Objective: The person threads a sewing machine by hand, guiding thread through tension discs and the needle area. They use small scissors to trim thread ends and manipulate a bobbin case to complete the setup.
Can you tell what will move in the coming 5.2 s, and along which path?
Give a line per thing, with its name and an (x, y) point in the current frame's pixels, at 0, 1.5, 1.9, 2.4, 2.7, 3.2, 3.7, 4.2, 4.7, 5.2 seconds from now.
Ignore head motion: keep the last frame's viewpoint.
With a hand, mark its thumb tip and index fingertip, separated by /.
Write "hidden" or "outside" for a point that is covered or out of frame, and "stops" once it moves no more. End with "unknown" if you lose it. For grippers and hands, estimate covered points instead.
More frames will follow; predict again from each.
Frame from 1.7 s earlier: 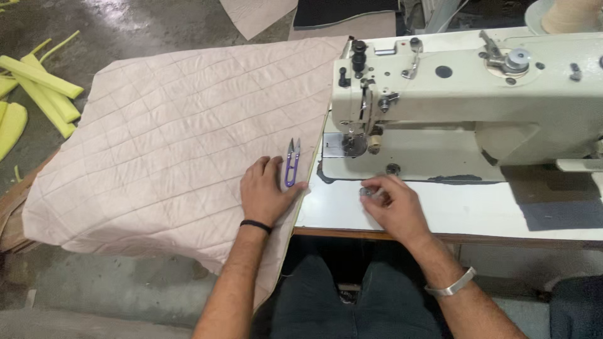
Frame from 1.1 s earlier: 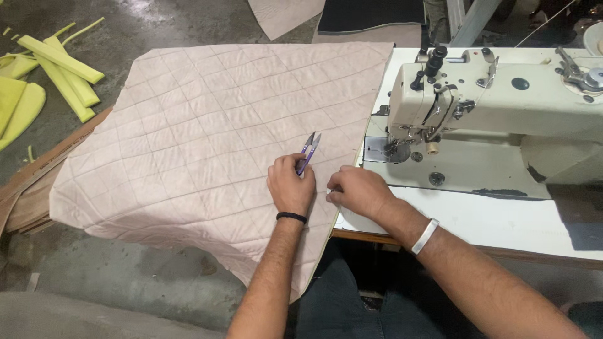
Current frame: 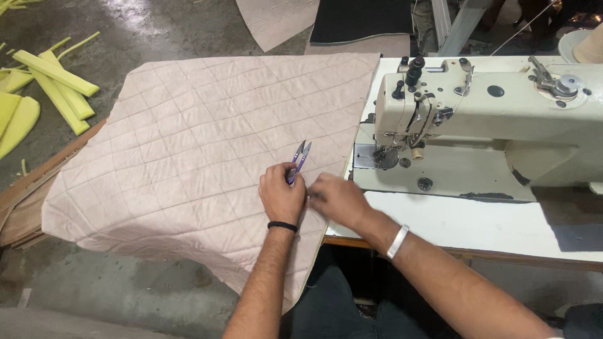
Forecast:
purple thread snips: (298, 162) (296, 164) (299, 161) (299, 161) (299, 161) (299, 161) (299, 161) (299, 161) (299, 161) (310, 165)
small metal bobbin: (312, 195) (315, 210) (430, 198) (451, 207) (447, 208) (449, 210) (451, 208) (444, 203) stops
cream thread strand: hidden hidden hidden (391, 146) (384, 146) (298, 182) (484, 89) (471, 197) (439, 236) (426, 252)
left hand: (296, 176)/(293, 167) (294, 174)/(290, 170) (375, 168)/(368, 159) (397, 148)/(389, 146) (390, 149)/(385, 152) (305, 188)/(292, 169) (494, 85)/(474, 69) (463, 214)/(471, 203) (418, 247)/(435, 239) (412, 261)/(419, 256)
right hand: (310, 202)/(312, 194) (318, 217)/(323, 213) (427, 204)/(426, 193) (444, 211)/(448, 201) (442, 213)/(446, 203) (443, 213)/(446, 204) (446, 212)/(448, 200) (441, 208)/(448, 195) (317, 219)/(313, 198) (301, 186)/(304, 175)

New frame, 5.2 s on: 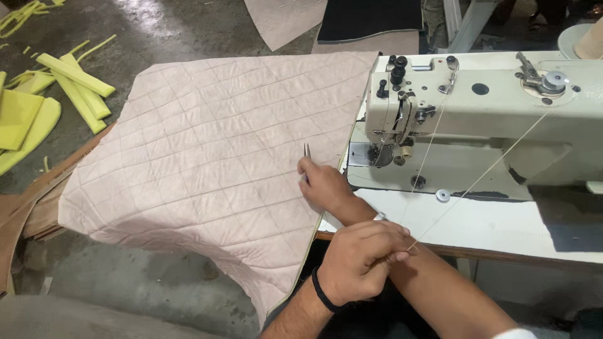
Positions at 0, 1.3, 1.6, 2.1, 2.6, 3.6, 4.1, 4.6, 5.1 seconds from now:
purple thread snips: (307, 160) (440, 231) (469, 215) (500, 207) stops
small metal bobbin: (443, 195) (443, 195) (443, 195) (443, 195) (443, 195) (443, 195) (443, 195) (442, 203) (509, 236)
cream thread strand: (413, 245) (454, 243) (458, 246) (461, 222) (491, 241) (506, 248) (508, 247) (495, 245) (506, 241)
left hand: (399, 254)/(406, 249) (453, 252)/(444, 257) (456, 248)/(449, 254) (455, 256)/(456, 251) (472, 242)/(476, 234) (476, 236)/(472, 215) (438, 219)/(433, 193) (447, 209)/(441, 194) (504, 243)/(504, 226)
right hand: (299, 181)/(303, 171) (445, 223)/(438, 247) (460, 219)/(464, 223) (452, 260)/(449, 230) (506, 243)/(505, 239) (510, 257)/(505, 249) (509, 254)/(505, 247) (495, 252)/(493, 245) (510, 249)/(502, 241)

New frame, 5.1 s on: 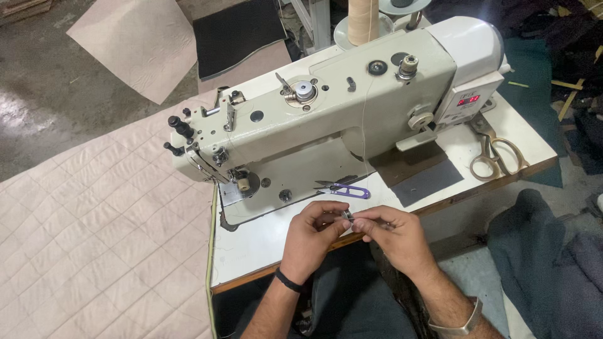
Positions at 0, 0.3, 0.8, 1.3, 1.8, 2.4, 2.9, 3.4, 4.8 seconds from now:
small metal bobbin: (348, 216) (351, 212) (364, 224) (365, 229) (365, 234) (359, 234) (367, 235) (364, 227) (537, 97)
cream thread strand: (357, 217) (359, 214) (367, 215) (367, 238) (370, 237) (365, 241) (370, 243) (369, 238) (513, 89)
left hand: (347, 224)/(345, 207) (354, 224)/(347, 205) (363, 236)/(362, 222) (361, 241)/(363, 224) (359, 244)/(362, 226) (361, 248)/(361, 231) (364, 247)/(366, 229) (365, 246)/(367, 227) (509, 87)/(496, 87)
right hand: (361, 223)/(356, 217) (364, 221)/(359, 214) (374, 218)/(371, 211) (371, 243)/(369, 239) (368, 244)/(368, 240) (370, 244)/(371, 242) (377, 244)/(376, 243) (380, 244)/(379, 242) (529, 105)/(534, 85)

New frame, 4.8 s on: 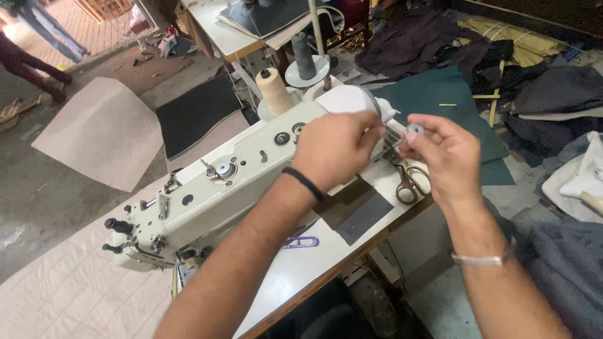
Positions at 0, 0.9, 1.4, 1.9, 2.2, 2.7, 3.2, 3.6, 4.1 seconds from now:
small metal bobbin: (414, 131) (397, 109) (398, 94) hidden hidden hidden hidden hidden hidden
cream thread strand: (392, 130) hidden hidden hidden (397, 76) (396, 71) (390, 76) hidden hidden
left hand: (379, 133)/(375, 133) (356, 126)/(347, 132) (363, 100)/(368, 49) (403, 55)/(396, 62) (399, 53)/(395, 67) (397, 48)/(393, 60) (391, 47)/(392, 61) (395, 44)/(393, 57) (406, 46)/(405, 60)
right hand: (413, 137)/(413, 121) (397, 94)/(395, 91) (401, 84)/(403, 77) (402, 87)/(401, 82) (396, 95)/(392, 93) (393, 102)/(388, 101) (389, 109)/(389, 110) (387, 106)/(389, 108) (395, 103)/(399, 103)

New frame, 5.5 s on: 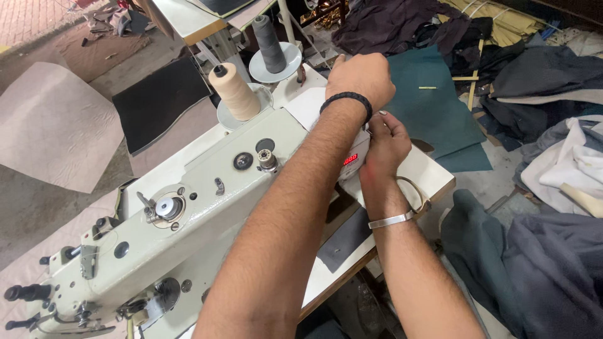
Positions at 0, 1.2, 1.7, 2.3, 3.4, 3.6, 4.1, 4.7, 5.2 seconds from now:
left hand: (380, 85)/(379, 87) (382, 80)/(384, 82) (382, 72)/(381, 76) (381, 67)/(381, 71) (374, 54)/(375, 56) (373, 54)/(372, 56) (375, 54)/(372, 53) stops

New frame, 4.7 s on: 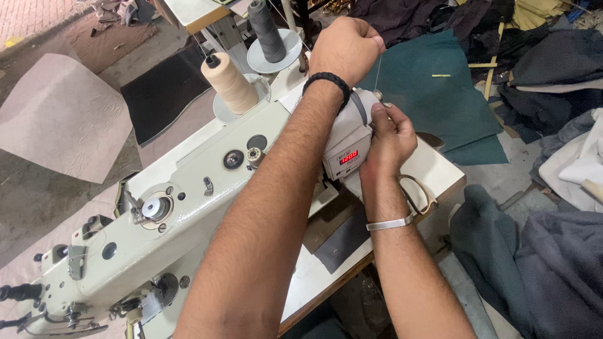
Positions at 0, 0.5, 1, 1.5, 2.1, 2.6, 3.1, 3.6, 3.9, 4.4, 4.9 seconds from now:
cream thread strand: (378, 72) (380, 72) (380, 72) (380, 74) (380, 74) (380, 76) (379, 77) (377, 81) stops
left hand: (378, 44)/(376, 45) (381, 47)/(378, 46) (379, 48)/(377, 48) (377, 52)/(378, 51) (379, 51)/(378, 49) (381, 51)/(379, 51) (375, 53)/(377, 52) (369, 52)/(377, 51) (370, 56)/(369, 55) (373, 66)/(369, 63) (369, 57)/(363, 53)

